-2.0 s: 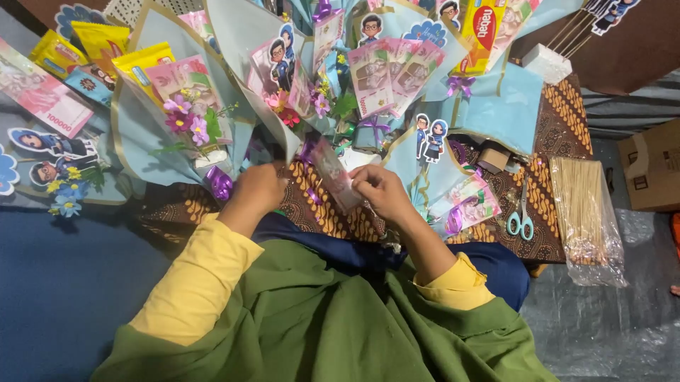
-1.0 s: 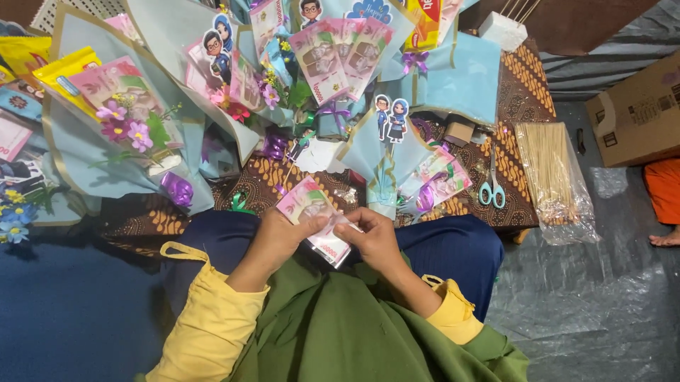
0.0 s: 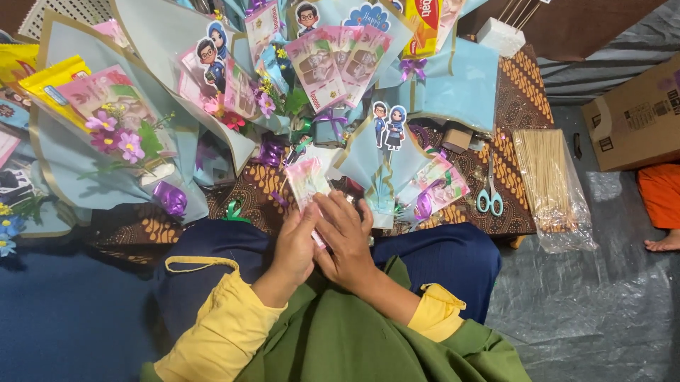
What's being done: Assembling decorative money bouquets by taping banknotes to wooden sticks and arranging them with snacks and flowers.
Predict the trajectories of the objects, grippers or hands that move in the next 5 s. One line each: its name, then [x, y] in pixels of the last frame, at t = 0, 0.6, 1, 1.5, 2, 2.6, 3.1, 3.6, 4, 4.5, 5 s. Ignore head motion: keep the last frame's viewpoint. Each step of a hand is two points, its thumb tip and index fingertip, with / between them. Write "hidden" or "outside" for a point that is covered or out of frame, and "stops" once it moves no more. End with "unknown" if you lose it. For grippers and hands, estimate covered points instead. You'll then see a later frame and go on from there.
pink banknote in clear sleeve: [311, 196] [309, 200] [312, 199] [313, 199] [310, 197] [307, 198] [301, 197] [305, 204] stops
plastic bag of wooden skewers: [550, 186] [550, 186] [540, 174] [531, 170] stops
single wooden skewer: hidden hidden hidden hidden hidden [550, 236] [564, 180] hidden hidden hidden hidden
pink banknote with green ribbon: [430, 173] [430, 173] [430, 173] [430, 173] [430, 173] [430, 173] [430, 173] [424, 173] [449, 149] [481, 155] [434, 153]
left hand: [307, 200]/[325, 201] [304, 210]/[313, 197] [309, 219]/[316, 197] [302, 204]/[315, 198] [298, 207]/[309, 196] [295, 204]/[306, 196] [292, 203]/[301, 194] [297, 203]/[304, 199] [296, 203]/[300, 199] [290, 202]/[294, 196] [295, 205]/[300, 199]
right hand: [311, 240]/[305, 210] [574, 216]/[609, 220] [531, 205]/[536, 202] [510, 205]/[524, 208] [524, 208]/[526, 212] [592, 257]/[586, 262] [591, 176]/[592, 181] [427, 175]/[432, 180] [464, 151]/[473, 149] [492, 144]/[504, 148] [468, 179]/[478, 182]

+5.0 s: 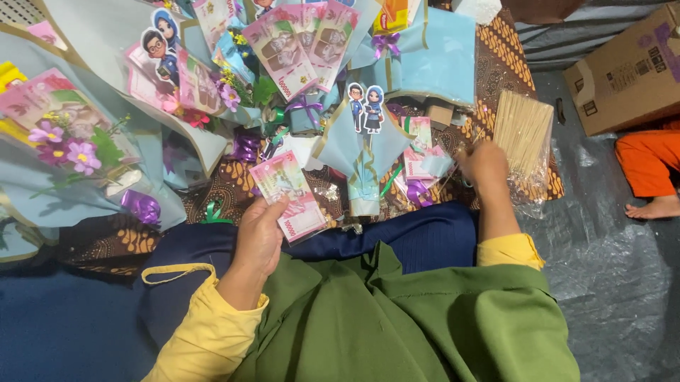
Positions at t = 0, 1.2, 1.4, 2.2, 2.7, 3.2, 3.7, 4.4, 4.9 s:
pink banknote in clear sleeve: [288, 196] [276, 195] [272, 204] [274, 151] [276, 165] [257, 161] [268, 168] [318, 196] [298, 171]
single wooden skewer: hidden [479, 136] [526, 115] [320, 140] [311, 173] [320, 148] [369, 162] [350, 243] [319, 212]
left hand: [281, 199]/[286, 192] [272, 196]/[276, 192] [260, 187]/[284, 168] [272, 156]/[272, 153] [284, 175]/[270, 155] [266, 165]/[254, 152] [269, 166]/[263, 156] [322, 191]/[316, 182] [299, 171]/[272, 155]
right hand: [459, 154]/[469, 156] [480, 155]/[484, 140] [489, 155]/[525, 133] [324, 193]/[323, 184] [318, 209]/[323, 204] [333, 190]/[330, 159] [372, 173]/[376, 175] [325, 195]/[326, 187] [316, 202]/[318, 189]

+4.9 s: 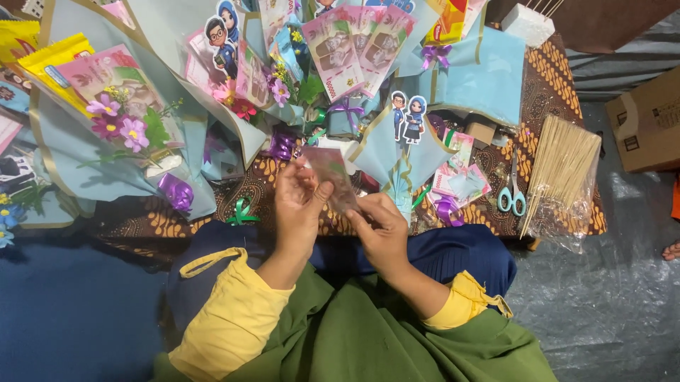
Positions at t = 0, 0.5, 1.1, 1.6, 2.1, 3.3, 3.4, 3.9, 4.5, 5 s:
pink banknote in clear sleeve: [331, 180] [314, 182] [298, 177] [300, 178] [299, 168] [281, 165] [277, 161] [294, 168] [317, 177] [328, 185]
single wooden skewer: [348, 224] [319, 186] [306, 186] [308, 187] [308, 179] [296, 180] [293, 178] [306, 186] [325, 198] [332, 202]
small blue paper bouquet with cartoon couple: [402, 149] [402, 149] [402, 149] [402, 149] [402, 149] [382, 135] [364, 140] [339, 134] stops
red tape dispenser: [369, 183] [369, 183] [369, 183] [369, 183] [369, 183] [369, 183] [369, 183] [369, 183] [369, 183] [397, 184]
left hand: [334, 181]/[308, 161] [316, 186]/[316, 195] [302, 175]/[299, 181] [303, 173]/[300, 174] [312, 178]/[310, 187] [292, 175]/[293, 186] [288, 174]/[289, 186] [305, 181]/[304, 191] [329, 187]/[326, 198] [341, 196]/[335, 206]
right hand: [345, 214]/[349, 202] [325, 224]/[336, 191] [338, 228]/[340, 196] [337, 231]/[332, 204] [335, 223]/[336, 204] [351, 200]/[433, 176] [335, 207]/[411, 177] [346, 194]/[361, 164] [382, 197]/[391, 156] [383, 190]/[396, 176]

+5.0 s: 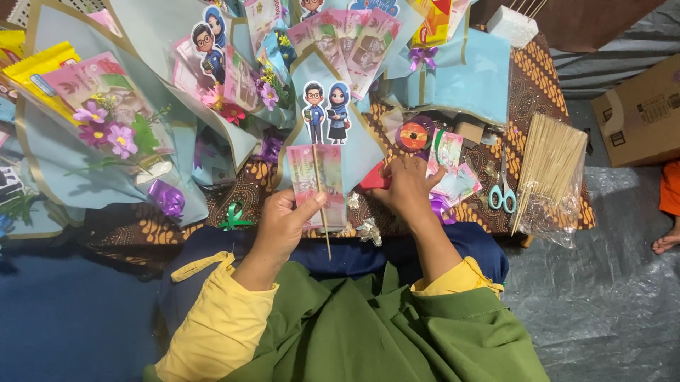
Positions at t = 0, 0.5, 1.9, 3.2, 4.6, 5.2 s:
pink banknote in clear sleeve: [318, 187] [335, 213] [322, 236] [288, 207] [341, 230] [342, 229]
single wooden skewer: [322, 203] [341, 227] hidden [305, 245] [321, 250] [338, 233]
red tape dispenser: [376, 177] hidden [306, 219] [302, 226] [308, 229] [313, 223]
left hand: [331, 197]/[325, 207] [345, 224]/[349, 208] [310, 240]/[314, 231] [295, 218]/[293, 222] [333, 241]/[333, 236] [340, 244]/[332, 237]
right hand: [375, 191]/[387, 177] [361, 198]/[388, 177] [354, 219]/[357, 225] [349, 229]/[357, 231] [377, 201]/[403, 155] [363, 218]/[374, 166]

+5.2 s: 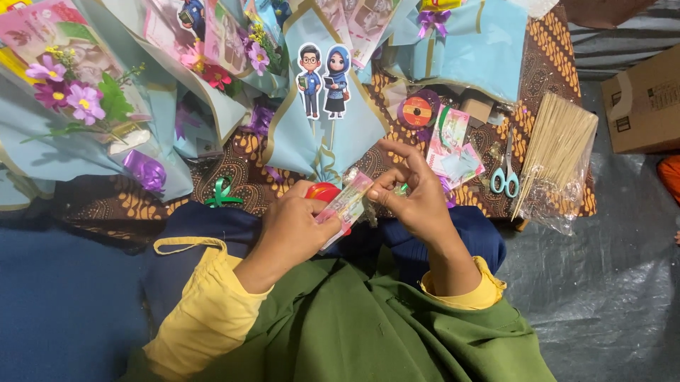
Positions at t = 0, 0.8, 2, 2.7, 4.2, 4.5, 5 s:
pink banknote in clear sleeve: [343, 207] [348, 210] [338, 212] [311, 191] [280, 156] [282, 156] [304, 164]
single wooden skewer: [338, 211] [339, 212] [335, 207] [309, 197] [298, 174] [296, 173] [316, 181]
red tape dispenser: [324, 196] [326, 196] [318, 184] [337, 192] [409, 177] stops
left hand: [340, 222]/[332, 215] [342, 222]/[334, 217] [324, 217]/[325, 211] [316, 206]/[309, 200] [296, 162]/[295, 168] [298, 163]/[297, 171] [319, 176]/[313, 185]
right hand: [366, 197]/[381, 142] [362, 195]/[369, 185] [356, 201]/[355, 201] [353, 203]/[351, 184] [422, 164]/[457, 112] [448, 141]/[483, 101] [335, 210]/[349, 150]

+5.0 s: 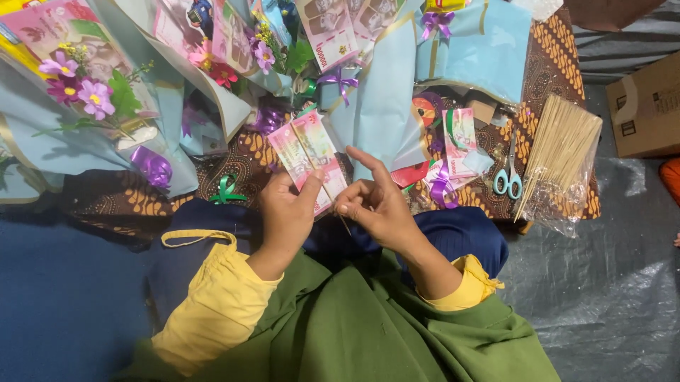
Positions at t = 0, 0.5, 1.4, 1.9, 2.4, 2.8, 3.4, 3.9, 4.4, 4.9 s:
pink banknote in clear sleeve: [308, 161] [316, 164] [327, 157] [299, 143] [328, 143] [521, 91] [577, 94] outside [511, 142] [649, 139]
single wooden skewer: [320, 178] [325, 183] [335, 176] [308, 156] [399, 144] [472, 134] [496, 136] [534, 96] [502, 128] [473, 155]
small blue paper bouquet with cartoon couple: [382, 111] [382, 111] [382, 111] [382, 111] [382, 111] [390, 115] [433, 138] [370, 111] [385, 113] [389, 119]
left hand: [323, 173]/[316, 182] [329, 177]/[320, 190] [351, 193]/[336, 177] [327, 177]/[311, 163] [357, 188]/[315, 147] [400, 201]/[372, 156] [352, 208]/[331, 158] [307, 201]/[336, 174] [324, 217]/[310, 205] [301, 205]/[315, 172]
right hand: [338, 207]/[352, 148] [337, 203]/[351, 151] [344, 195]/[361, 157] [341, 192]/[362, 165] [346, 186]/[348, 182] [449, 130]/[463, 136] [511, 125]/[526, 125] [568, 90]/[591, 46] [397, 191]/[414, 170] [528, 147]/[561, 138]

